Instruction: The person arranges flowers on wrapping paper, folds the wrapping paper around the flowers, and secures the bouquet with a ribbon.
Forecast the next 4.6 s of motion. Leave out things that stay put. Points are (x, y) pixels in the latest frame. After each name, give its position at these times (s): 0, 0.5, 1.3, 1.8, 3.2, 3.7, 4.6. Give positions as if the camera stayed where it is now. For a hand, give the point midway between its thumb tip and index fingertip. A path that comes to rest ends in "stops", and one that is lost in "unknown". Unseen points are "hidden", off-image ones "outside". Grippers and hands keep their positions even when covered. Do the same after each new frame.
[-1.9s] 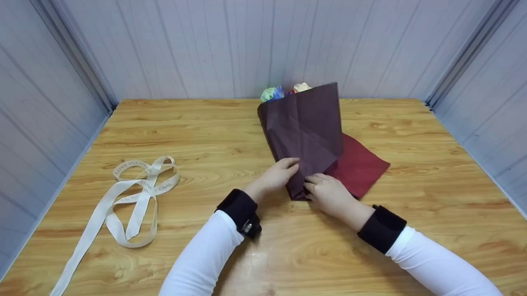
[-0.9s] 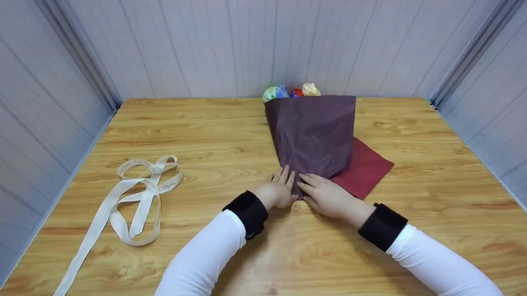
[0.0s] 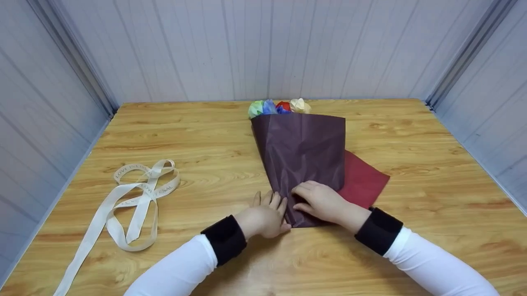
left hand: (286, 212) (289, 189) (283, 165) (277, 161) (293, 204) unknown
right hand: (290, 199) (289, 198) (288, 202) (288, 202) (291, 197) (304, 182) (309, 215)

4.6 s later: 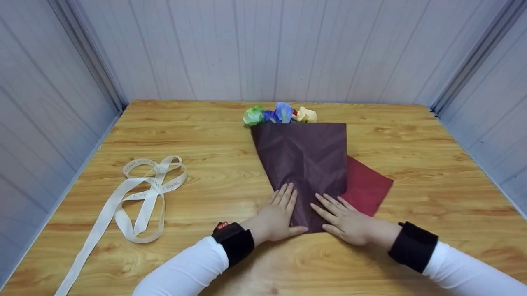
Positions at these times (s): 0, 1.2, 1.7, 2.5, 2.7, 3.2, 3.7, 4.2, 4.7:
dark purple and red wrapping paper: (307, 169) (307, 168) (301, 166) (293, 166) stops
left hand: (300, 208) (308, 217) (304, 220) (298, 227) (298, 227) (300, 207) (302, 206) stops
right hand: (313, 214) (337, 203) (318, 173) (280, 177) (276, 180) (279, 174) (298, 203) (309, 199) (310, 181)

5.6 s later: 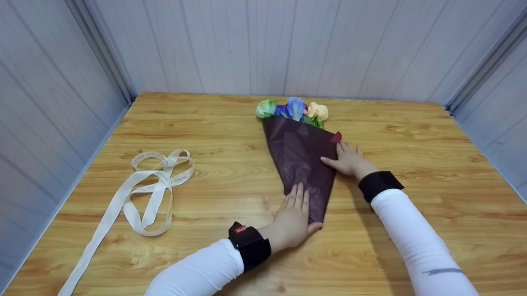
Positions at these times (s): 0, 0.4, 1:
right hand: (328, 150) (298, 176) (289, 158)

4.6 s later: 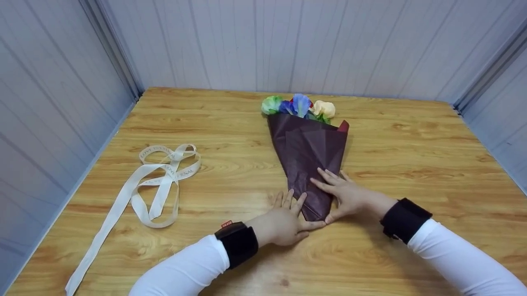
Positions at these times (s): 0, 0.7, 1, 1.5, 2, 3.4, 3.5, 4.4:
right hand: (315, 199) (332, 157) (335, 146) (331, 150) (309, 184) (308, 201) (308, 202) (312, 212)

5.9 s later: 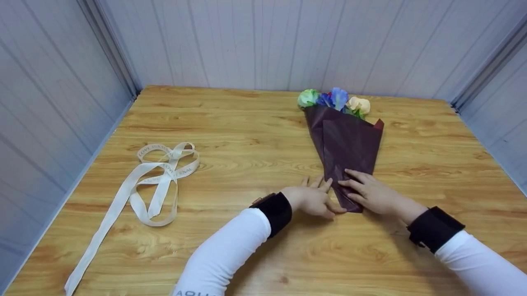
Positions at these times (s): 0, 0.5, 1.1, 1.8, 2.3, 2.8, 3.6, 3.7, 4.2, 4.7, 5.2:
white ribbon with gold lettering: (162, 177) (162, 177) (162, 177) (162, 177) (162, 177) (169, 176) (214, 181) (218, 182) (245, 168) (267, 170) (269, 171)

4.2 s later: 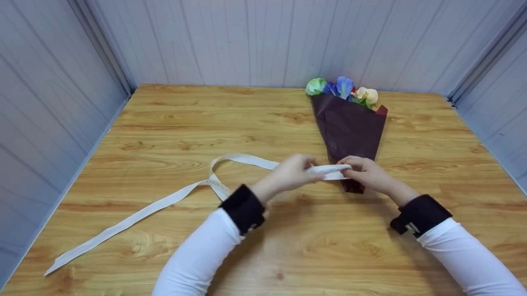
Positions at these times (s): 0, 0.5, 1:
white ribbon with gold lettering: (239, 166) (261, 167) (263, 168)
left hand: (319, 173) (236, 167) (197, 168)
right hand: (336, 171) (363, 169) (379, 169)

